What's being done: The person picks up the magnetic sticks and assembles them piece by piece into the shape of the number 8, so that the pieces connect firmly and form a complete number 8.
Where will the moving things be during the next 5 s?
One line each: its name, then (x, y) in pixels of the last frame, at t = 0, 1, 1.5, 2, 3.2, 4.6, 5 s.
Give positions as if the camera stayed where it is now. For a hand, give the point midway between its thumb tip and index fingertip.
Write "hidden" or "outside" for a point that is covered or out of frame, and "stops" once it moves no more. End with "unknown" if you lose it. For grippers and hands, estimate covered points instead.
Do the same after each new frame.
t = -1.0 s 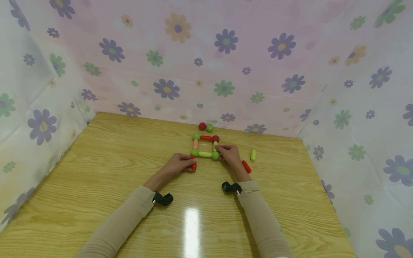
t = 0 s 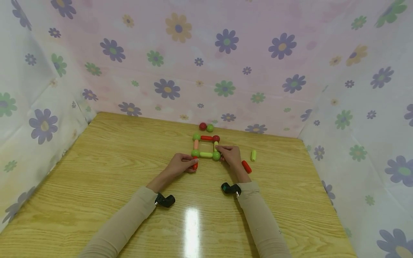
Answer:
red magnetic ball: (203, 126) (203, 126) (203, 126) (203, 126) (203, 126) (194, 132) (193, 136)
left hand: (200, 161) (195, 162) (190, 152) (194, 138) (209, 127) (197, 130) (195, 133)

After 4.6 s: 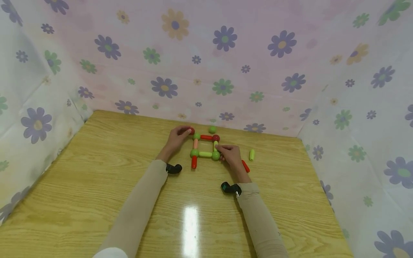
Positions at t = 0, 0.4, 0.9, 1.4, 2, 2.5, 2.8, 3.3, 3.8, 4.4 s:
red magnetic ball: (192, 131) (191, 135) (189, 142) (187, 148) (187, 153) (187, 161) (187, 163) (187, 168) stops
left hand: (195, 129) (193, 133) (192, 139) (189, 147) (188, 151) (190, 160) (190, 164) (191, 169) stops

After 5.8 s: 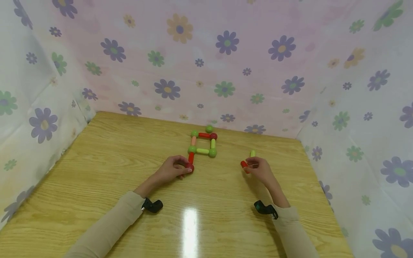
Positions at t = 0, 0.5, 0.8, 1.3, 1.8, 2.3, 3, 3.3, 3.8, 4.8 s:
red magnetic stick: (245, 166) (245, 167) (244, 166) (234, 170) (222, 175) (213, 175) (206, 174) (205, 173) (204, 170) (201, 170)
right hand: (249, 165) (249, 169) (249, 168) (240, 170) (227, 175) (220, 174) (213, 175) (212, 173) (211, 170) (209, 170)

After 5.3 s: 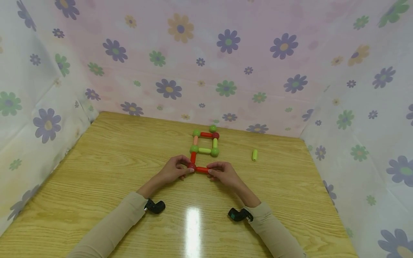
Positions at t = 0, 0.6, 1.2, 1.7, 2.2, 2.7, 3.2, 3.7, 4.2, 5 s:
green magnetic ball: (213, 129) (213, 129) (213, 129) (213, 129) (213, 129) (213, 129) (212, 129) (213, 129) (213, 127) (213, 142)
right hand: (211, 170) (212, 170) (222, 158) (228, 134) (223, 122) (220, 127) (217, 127) (216, 128) (217, 123) (217, 140)

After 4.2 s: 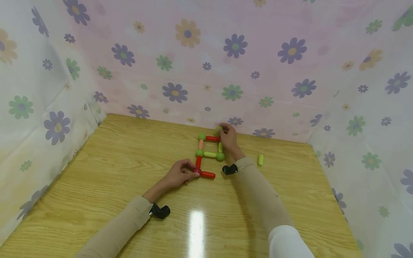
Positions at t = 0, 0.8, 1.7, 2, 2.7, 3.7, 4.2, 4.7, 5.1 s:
green magnetic ball: (218, 131) (219, 146) (222, 175) stops
right hand: (223, 126) (222, 144) (227, 172) (226, 171) (226, 172) (228, 168) (254, 152) (274, 155) (268, 157)

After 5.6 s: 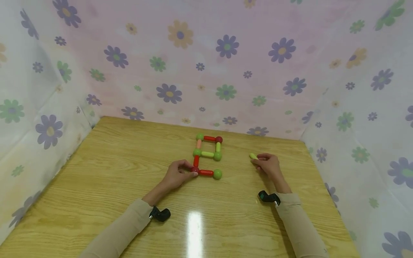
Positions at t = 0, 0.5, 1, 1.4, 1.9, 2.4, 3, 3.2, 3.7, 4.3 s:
yellow-green magnetic stick: (254, 158) (254, 158) (245, 163) (232, 167) (228, 162) (222, 162) (220, 163) stops
right hand: (260, 158) (258, 157) (248, 163) (237, 167) (233, 161) (228, 162) (225, 162) stops

